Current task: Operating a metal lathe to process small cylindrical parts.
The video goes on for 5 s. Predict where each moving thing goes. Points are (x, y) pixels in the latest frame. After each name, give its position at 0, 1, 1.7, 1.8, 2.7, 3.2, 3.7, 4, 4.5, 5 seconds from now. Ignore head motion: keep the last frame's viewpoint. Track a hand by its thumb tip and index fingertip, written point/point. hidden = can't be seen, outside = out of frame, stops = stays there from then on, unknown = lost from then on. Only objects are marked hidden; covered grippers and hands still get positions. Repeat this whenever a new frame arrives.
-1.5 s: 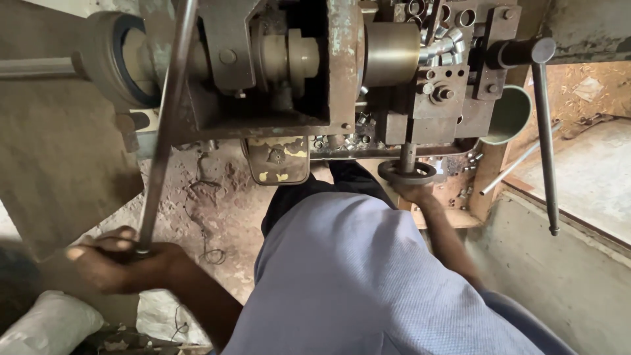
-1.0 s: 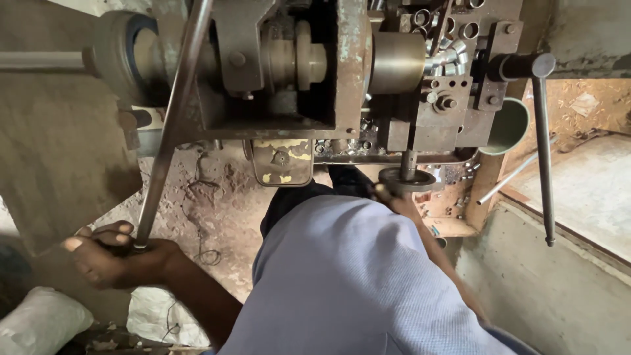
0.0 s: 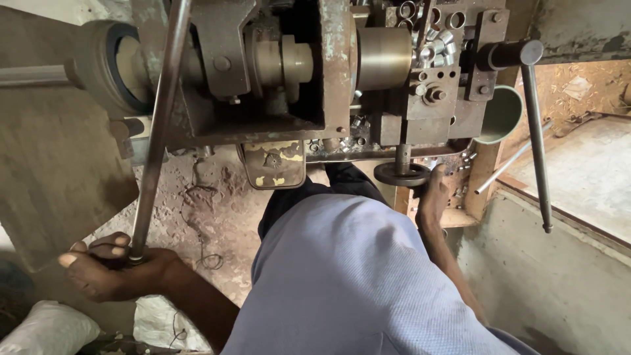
left hand: (66, 267)/(97, 247) (100, 251)/(106, 248) (58, 267)/(96, 247) (75, 262)/(103, 248) (110, 247)/(66, 257) (130, 252)/(84, 259) (87, 265)/(74, 244) (63, 269)/(91, 244) (82, 260)/(92, 250) (71, 270)/(94, 246)
right hand: (444, 166)/(420, 185) (376, 180)/(371, 175) (428, 174)/(408, 181) (446, 170)/(416, 176) (384, 174)/(386, 171) (377, 192)/(376, 182) (406, 189)/(395, 186) (381, 186)/(388, 173) (452, 169)/(418, 183) (445, 168)/(413, 173)

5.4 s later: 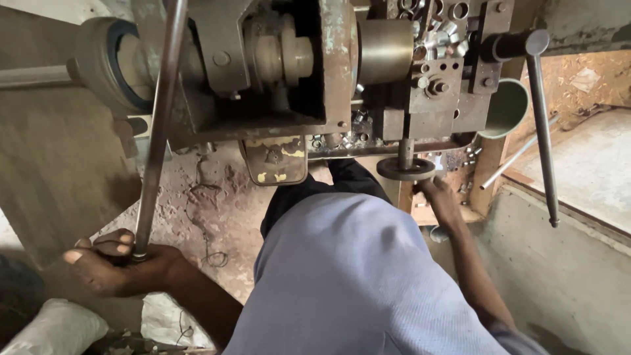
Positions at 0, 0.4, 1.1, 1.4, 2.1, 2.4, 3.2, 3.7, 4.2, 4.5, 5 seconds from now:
long steel lever: (160, 124) (176, 123) (165, 125) (165, 123) (163, 126) (162, 123) (160, 128) stops
left hand: (110, 248)/(80, 250) (149, 240)/(100, 250) (65, 254)/(104, 245) (66, 257)/(105, 246) (81, 267)/(115, 250) (120, 243)/(75, 251) (65, 263)/(95, 240) (64, 262)/(98, 250) (64, 263)/(100, 250) (66, 264)/(101, 250) (119, 246)/(70, 255)
right hand: (418, 181)/(410, 184) (398, 174)/(389, 168) (428, 174)/(409, 179) (455, 169)/(422, 180) (390, 184)/(392, 175) (425, 181)/(418, 175) (412, 181)/(409, 176) (447, 168)/(417, 170) (455, 166)/(420, 176) (429, 173)/(410, 187) (403, 190)/(393, 202)

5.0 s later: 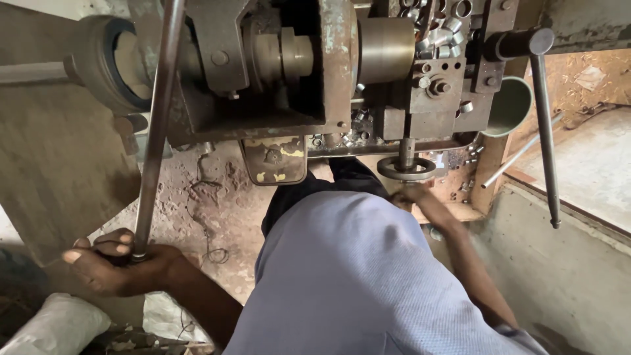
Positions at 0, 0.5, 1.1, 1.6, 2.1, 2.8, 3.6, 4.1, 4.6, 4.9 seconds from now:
long steel lever: (157, 124) (159, 120) (160, 122) (160, 121) (157, 121) (164, 120) (356, 28) outside outside outside
metal handwheel: (406, 168) (408, 169) (407, 170) (409, 169) (408, 170) (406, 171) (368, 160) (341, 153) stops
cross slide with tool post: (438, 91) (441, 94) (439, 94) (445, 93) (443, 93) (440, 97) (287, 100) stops
left hand: (118, 242)/(68, 251) (65, 255)/(101, 245) (66, 260)/(101, 246) (89, 263)/(99, 241) (64, 261)/(106, 249) (115, 235)/(86, 244) (305, 120)/(296, 93) (436, 6)/outside outside outside
right hand: (404, 187)/(393, 198) (371, 180)/(381, 177) (440, 168)/(414, 166) (459, 164)/(430, 184) (407, 169)/(400, 179) (411, 173)/(403, 176) (414, 195)/(415, 189) (447, 181)/(441, 182) (451, 155)/(445, 167) (441, 147)/(436, 158)

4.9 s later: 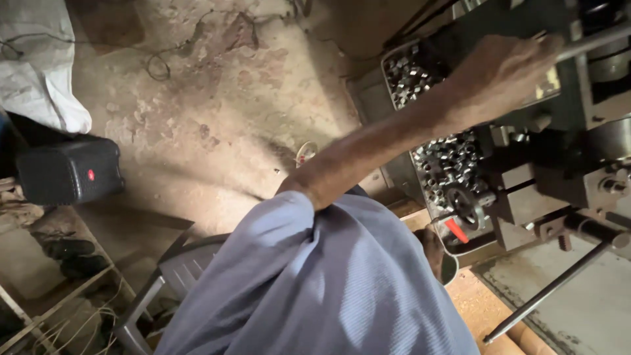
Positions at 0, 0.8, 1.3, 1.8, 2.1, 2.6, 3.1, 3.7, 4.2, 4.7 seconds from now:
long steel lever: (596, 40) (341, 87) (168, 119) (174, 124) (201, 127) (225, 127) (224, 124) (227, 111) (230, 108) (232, 104)
bunch of small metal rings: (474, 137) (474, 137) (474, 137) (474, 137) (474, 137) (422, 90) (416, 91) (415, 87) hidden hidden
right hand: (422, 226)/(414, 234) (374, 212)/(376, 217) (401, 143)/(418, 124) (399, 119)/(453, 45) (417, 118)/(454, 50) (431, 108)/(440, 68) (410, 106)/(420, 72) (411, 96)/(409, 76) (415, 94)/(407, 80) (411, 79)/(409, 62)

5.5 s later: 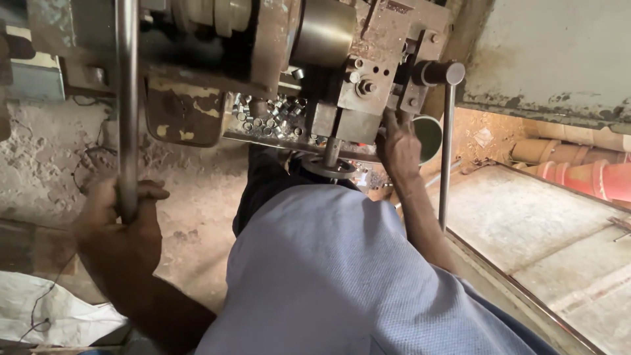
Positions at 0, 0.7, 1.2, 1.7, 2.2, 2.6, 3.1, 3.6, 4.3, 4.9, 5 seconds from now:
long steel lever: (128, 94) (141, 139) (147, 156) (147, 151) (145, 148) (148, 145) (149, 138) (145, 115) (145, 128) (116, 152) (115, 148)
small shiny metal ring: (385, 131) (397, 136) (391, 132) (407, 100) hidden hidden hidden hidden hidden hidden hidden
left hand: (142, 188)/(144, 192) (147, 193)/(143, 166) (150, 196)/(146, 179) (147, 195)/(148, 178) (141, 201)/(142, 177) (147, 204)/(145, 177) (150, 203)/(151, 177) (153, 194)/(146, 165) (154, 190)/(146, 165) (118, 189)/(107, 166) (115, 187)/(106, 167)
right hand: (388, 134)/(389, 110) (382, 134)/(391, 114) (380, 130)/(386, 112) (399, 95)/(406, 83) (413, 78)/(417, 67) (417, 59)/(420, 50) (394, 52)/(403, 42) (394, 52)/(408, 44) (409, 107)/(411, 106) (286, 138)/(280, 123) (281, 124)/(277, 109)

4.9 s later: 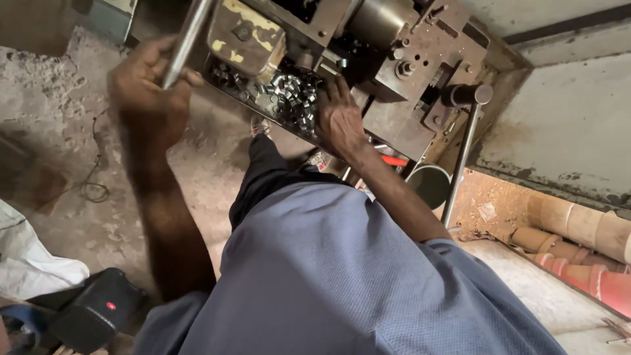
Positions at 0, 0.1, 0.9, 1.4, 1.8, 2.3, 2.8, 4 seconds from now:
long steel lever: (189, 35) (191, 30) outside outside outside outside outside outside
metal handwheel: (348, 162) (348, 162) (348, 162) (348, 162) (348, 162) (348, 162) (348, 162) (305, 164)
cross slide with tool post: (399, 75) (399, 75) (399, 75) (399, 75) (399, 75) (399, 75) (399, 75) (357, 92)
left hand: (177, 68)/(178, 40) (176, 63)/(177, 40) (197, 96)/(180, 24) (192, 96)/(184, 31) (197, 96)/(185, 26) (189, 85)/(178, 21) outside outside
right hand: (327, 108)/(326, 92) (325, 97)/(326, 82) (327, 63)/(328, 42) (324, 58)/(325, 43) (320, 71)/(322, 61) (316, 181)/(318, 187) (345, 195)/(346, 195) (299, 160)/(304, 160)

